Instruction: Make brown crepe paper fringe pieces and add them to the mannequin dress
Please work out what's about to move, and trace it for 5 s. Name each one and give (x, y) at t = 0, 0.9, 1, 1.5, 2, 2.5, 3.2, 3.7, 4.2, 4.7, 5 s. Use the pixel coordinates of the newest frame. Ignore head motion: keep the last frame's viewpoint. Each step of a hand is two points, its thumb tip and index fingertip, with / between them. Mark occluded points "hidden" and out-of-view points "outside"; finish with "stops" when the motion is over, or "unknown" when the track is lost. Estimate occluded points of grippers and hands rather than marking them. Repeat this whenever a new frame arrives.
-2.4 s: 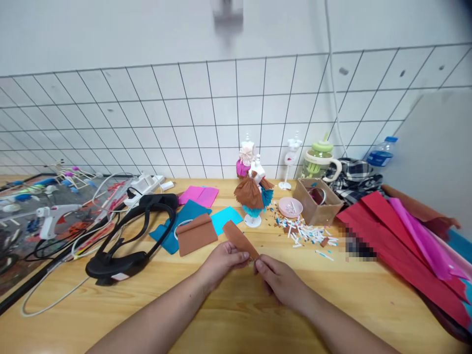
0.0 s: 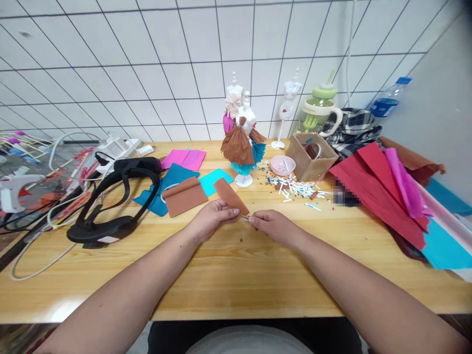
small black thread snips: (251, 220) (253, 225) (253, 225) (252, 219) (253, 219) (252, 221) (253, 220) (262, 210) (261, 212) (250, 221) (251, 226)
left hand: (241, 212)/(241, 207) (240, 210)/(242, 207) (240, 210)/(242, 207) (239, 208)/(240, 205) (241, 212)/(243, 207) (243, 214)/(242, 209) (241, 211)/(242, 207) (245, 217)/(248, 210) (245, 215)/(247, 215) (239, 206)/(239, 206) (240, 207)/(241, 206)
right hand: (249, 219)/(257, 231) (243, 219)/(245, 227) (243, 220)/(245, 227) (249, 216)/(251, 227) (249, 217)/(255, 228) (248, 220)/(257, 230) (248, 218)/(258, 229) (250, 215)/(252, 218) (248, 216)/(251, 220) (247, 217)/(250, 229) (246, 217)/(248, 229)

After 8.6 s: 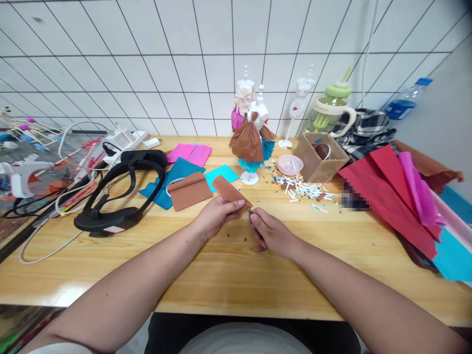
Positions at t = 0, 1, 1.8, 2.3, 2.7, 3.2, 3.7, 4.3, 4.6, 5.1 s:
small black thread snips: (255, 224) (253, 218) (257, 217) (256, 218) (256, 218) (256, 218) (256, 218) (255, 217) (254, 215) (254, 213)

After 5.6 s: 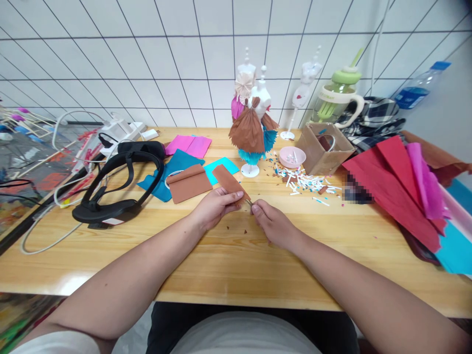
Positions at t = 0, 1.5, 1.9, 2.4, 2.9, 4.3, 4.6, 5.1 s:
brown crepe paper piece: (230, 183) (231, 184) (232, 184) (233, 185) (231, 184) (220, 175) (205, 178) (201, 168)
small black thread snips: (254, 207) (256, 206) (256, 208) (256, 209) (265, 204) (268, 199) (248, 240) (253, 228)
left hand: (245, 194)/(244, 195) (246, 196)/(246, 197) (247, 198)/(246, 199) (247, 199)/(246, 200) (247, 197)/(247, 195) (239, 187)/(239, 185) (227, 181)/(226, 179) (224, 175)/(224, 178)
right hand: (253, 206)/(255, 217) (257, 203)/(255, 215) (256, 205)/(256, 218) (255, 205)/(258, 219) (253, 205)/(254, 210) (257, 202)/(255, 207) (240, 240)/(235, 232) (245, 225)/(242, 220)

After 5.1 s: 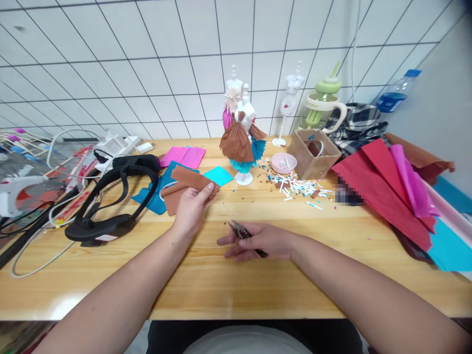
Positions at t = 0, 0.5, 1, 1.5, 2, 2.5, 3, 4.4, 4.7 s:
brown crepe paper piece: (194, 180) (193, 181) (220, 190) (246, 203) (240, 202) (239, 197) (242, 196) (229, 192) (229, 192)
small black thread snips: (246, 238) (241, 237) (264, 198) (268, 203) (264, 208) (273, 199) (280, 194) hidden (264, 214)
left hand: (217, 186)/(217, 188) (215, 186)/(214, 189) (237, 208)/(229, 210) (239, 204)/(238, 221) (239, 203)/(233, 220) (235, 198)/(237, 200) (227, 198)/(232, 194) (234, 202)/(236, 200) (237, 203)/(237, 206)
right hand: (238, 236)/(236, 230) (232, 237)/(228, 231) (257, 205)/(256, 202) (258, 211)/(254, 200) (244, 216)/(252, 203) (257, 206)/(264, 200) (264, 199)/(271, 198) unknown

